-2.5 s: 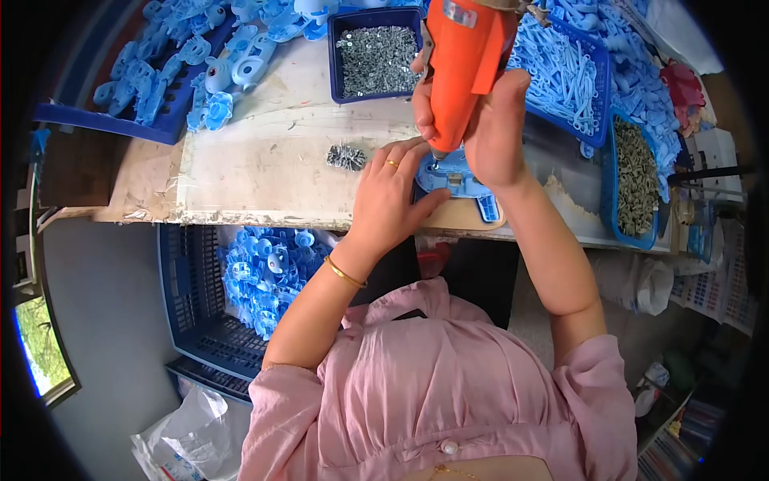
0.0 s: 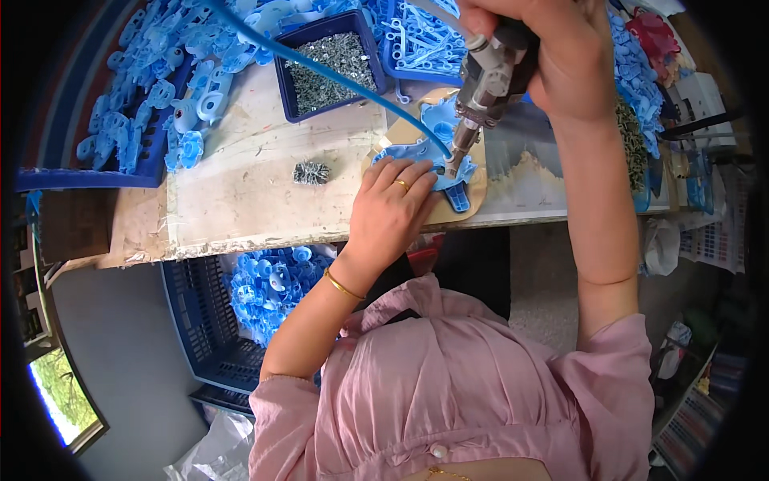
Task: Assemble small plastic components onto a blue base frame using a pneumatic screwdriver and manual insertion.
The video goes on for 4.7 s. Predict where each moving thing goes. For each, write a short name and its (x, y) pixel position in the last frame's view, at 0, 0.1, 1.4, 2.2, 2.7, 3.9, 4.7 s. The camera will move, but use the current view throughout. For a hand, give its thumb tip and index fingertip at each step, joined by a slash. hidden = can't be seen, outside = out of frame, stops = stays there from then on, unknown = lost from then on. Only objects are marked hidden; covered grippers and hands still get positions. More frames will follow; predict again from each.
black and metal pneumatic screwdriver: (490, 75) (495, 76) (526, 21) stops
blue animal-shaped base frame: (427, 154) (427, 154) (427, 155) (496, 222) (514, 233) (483, 281) hidden
left hand: (432, 197)/(430, 178) (434, 196)/(432, 179) (390, 190)/(388, 177) (452, 245)/(462, 195) (488, 260)/(486, 196) (455, 294)/(456, 243) (399, 250)/(407, 198)

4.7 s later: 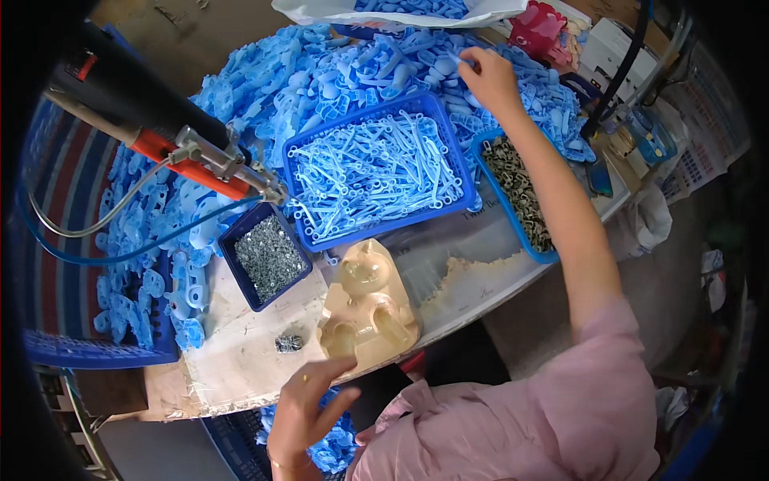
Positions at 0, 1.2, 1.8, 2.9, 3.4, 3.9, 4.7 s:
blue animal-shaped base frame: (187, 286) (187, 286) (187, 286) (184, 284) (174, 305) (350, 305) (361, 303)
blue plastic leg piece: hidden (338, 347) (343, 364) (338, 352) stops
blue plastic leg piece: hidden hidden (468, 69) (399, 330) stops
left hand: (356, 394)/(346, 358) (342, 356)/(337, 337) (350, 376)/(348, 360) (213, 292)/(186, 285) (201, 311)/(155, 310) (344, 355)/(298, 318) (360, 356)/(323, 313)
right hand: (460, 70)/(460, 63) (437, 63)/(439, 57) (452, 70)/(459, 60) (405, 296)/(397, 285) (388, 300)/(377, 289) (383, 330)/(347, 326) (386, 331)/(359, 326)

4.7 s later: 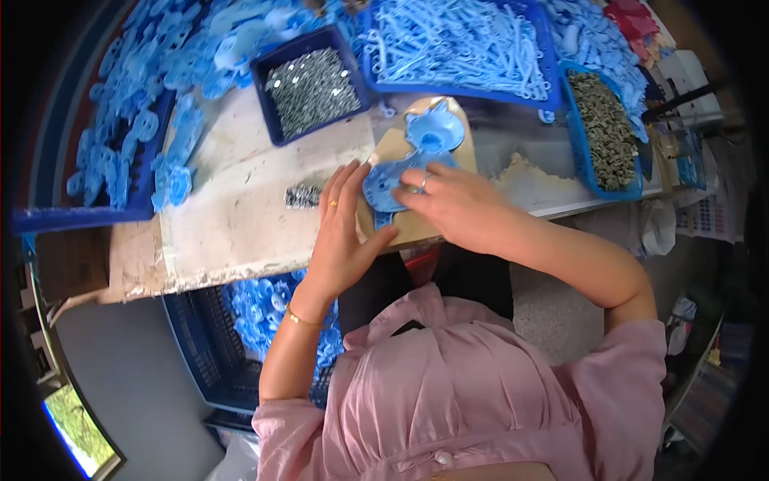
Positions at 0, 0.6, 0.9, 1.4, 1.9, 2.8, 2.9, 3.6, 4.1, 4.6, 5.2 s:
blue animal-shaped base frame: (411, 168) (423, 172) (431, 166) (420, 173) stops
thin blue link rod with ring: hidden (485, 49) (505, 99) (481, 187) (470, 189) (466, 191) (465, 193) (423, 197) (408, 181) (415, 185) (414, 184)
small dark bushing: hidden hidden hidden hidden (615, 119) (480, 180) (479, 193) (441, 192) (438, 183) stops
small dark bushing: hidden hidden hidden hidden hidden hidden hidden (453, 178) (442, 162) (439, 174) (442, 170)
left hand: (390, 231)/(368, 165) (395, 214)/(385, 165) (417, 201)/(415, 150) (446, 203)/(453, 185) (441, 203)/(452, 194) (463, 193)/(441, 183) (462, 195)/(440, 185) (433, 209)/(420, 180) (396, 192)/(385, 167) (398, 194)/(390, 185) (386, 169)/(370, 164)
right hand: (430, 209)/(401, 194) (478, 53)/(482, 49) (485, 112)/(481, 104) (607, 119)/(620, 123) (619, 117)/(614, 111) (480, 172)/(476, 173) (480, 172)/(477, 173) (452, 184)/(448, 171) (442, 171)/(438, 160) (444, 180)/(440, 167) (344, 37)/outside

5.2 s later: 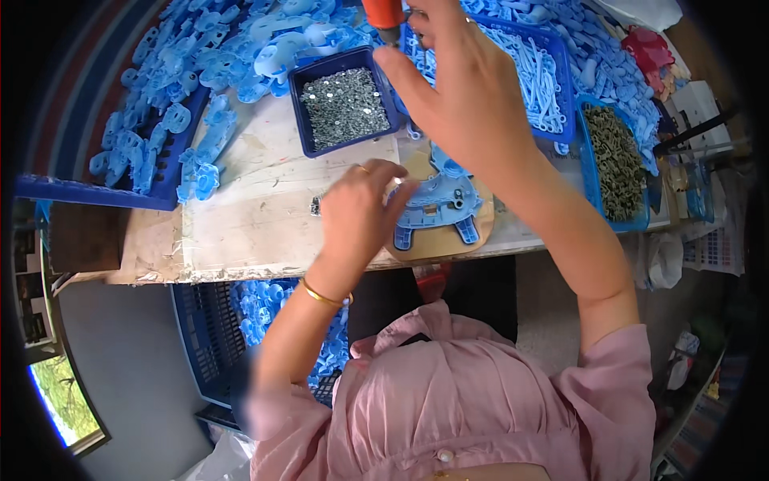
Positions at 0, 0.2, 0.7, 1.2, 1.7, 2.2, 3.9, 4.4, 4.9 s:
orange electric screwdriver: (383, 14) outside (379, 24) (429, 70) (443, 83) (423, 99) (349, 10) stops
black and metal pneumatic screwdriver: hidden hidden hidden hidden hidden hidden (477, 47) (502, 115) (487, 134)
left hand: (408, 187)/(394, 181) (344, 131)/(333, 132) (345, 120)/(335, 123) (422, 189)/(410, 183) (430, 210)/(413, 179) (422, 225)/(398, 173) (453, 228)/(454, 205) (450, 228)/(450, 211) (449, 227)/(445, 216)
right hand: (384, 63)/(410, 3) outside (341, 27)/outside (365, 109)/(367, 64) (376, 134)/(368, 99) (368, 142)/(368, 122) outside (495, 28)/outside (467, 57)/outside

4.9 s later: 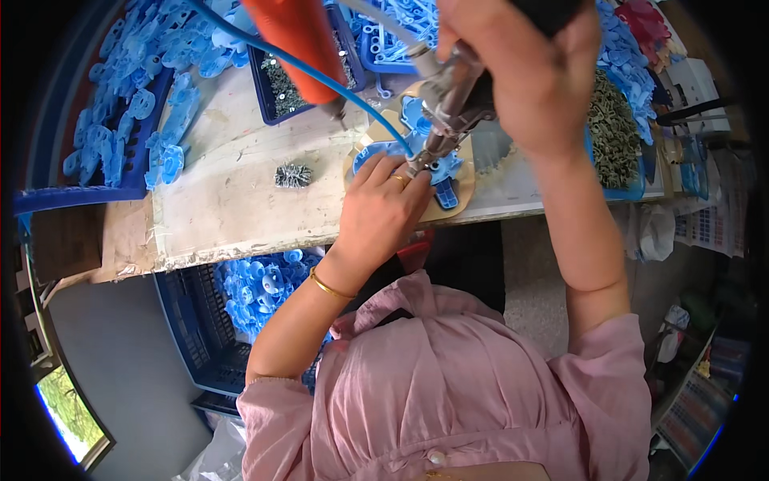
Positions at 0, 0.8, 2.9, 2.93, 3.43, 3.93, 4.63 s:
black and metal pneumatic screwdriver: (463, 87) outside stops
blue animal-shaped base frame: (406, 156) (219, 336) hidden hidden hidden hidden hidden
blue animal-shaped base frame: (172, 132) (172, 132) (172, 132) (172, 132) (170, 137) (371, 97) (406, 151)
blue plastic leg piece: (446, 195) (227, 364) hidden hidden hidden hidden hidden
blue plastic leg piece: hidden (593, 34) (374, 182) (370, 188) (365, 199) stops
left hand: (426, 193)/(421, 182) (207, 340)/(193, 315) (374, 213)/(373, 191) (371, 209)/(369, 187) (184, 183)/(170, 173) (312, 192)/(305, 150) (376, 208)/(353, 151)
right hand: outside (584, 39)/(585, 22) (450, 213)/(446, 194) (454, 213)/(450, 195) (463, 197)/(465, 190) (414, 126)/(405, 59) (421, 197)/(405, 178)

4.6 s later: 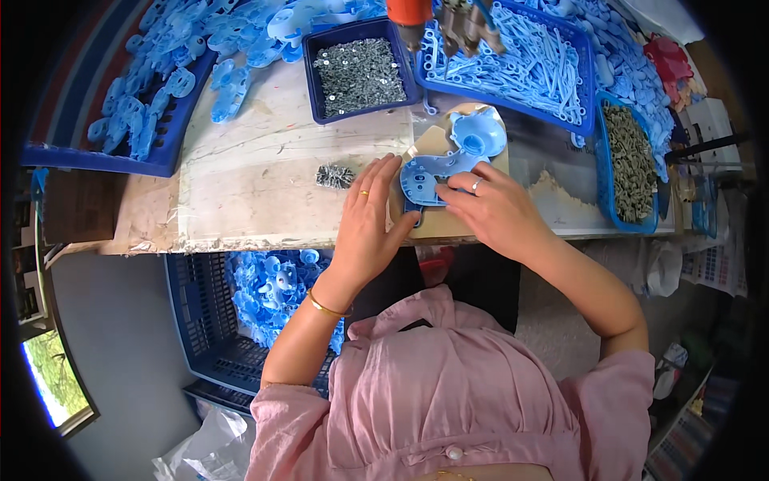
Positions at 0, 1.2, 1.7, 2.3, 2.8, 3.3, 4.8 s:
thin blue link rod with ring: hidden (577, 96) (462, 183) (495, 199) (482, 184) (462, 194) (443, 182)
small dark bushing: hidden hidden (642, 159) (610, 163) (536, 176) (505, 193) (483, 180)
left hand: (412, 217)/(399, 159) (437, 199)/(432, 152) (453, 197)/(458, 187) (490, 206)/(484, 195) (486, 193)/(469, 187) (469, 207)/(461, 179) (393, 129)/(382, 119)
right hand: (455, 212)/(443, 192) (583, 74)/(575, 75) (621, 159)/(623, 154) (576, 156)/(561, 147) (503, 178)/(492, 171) (489, 194)/(480, 176) (401, 10)/outside

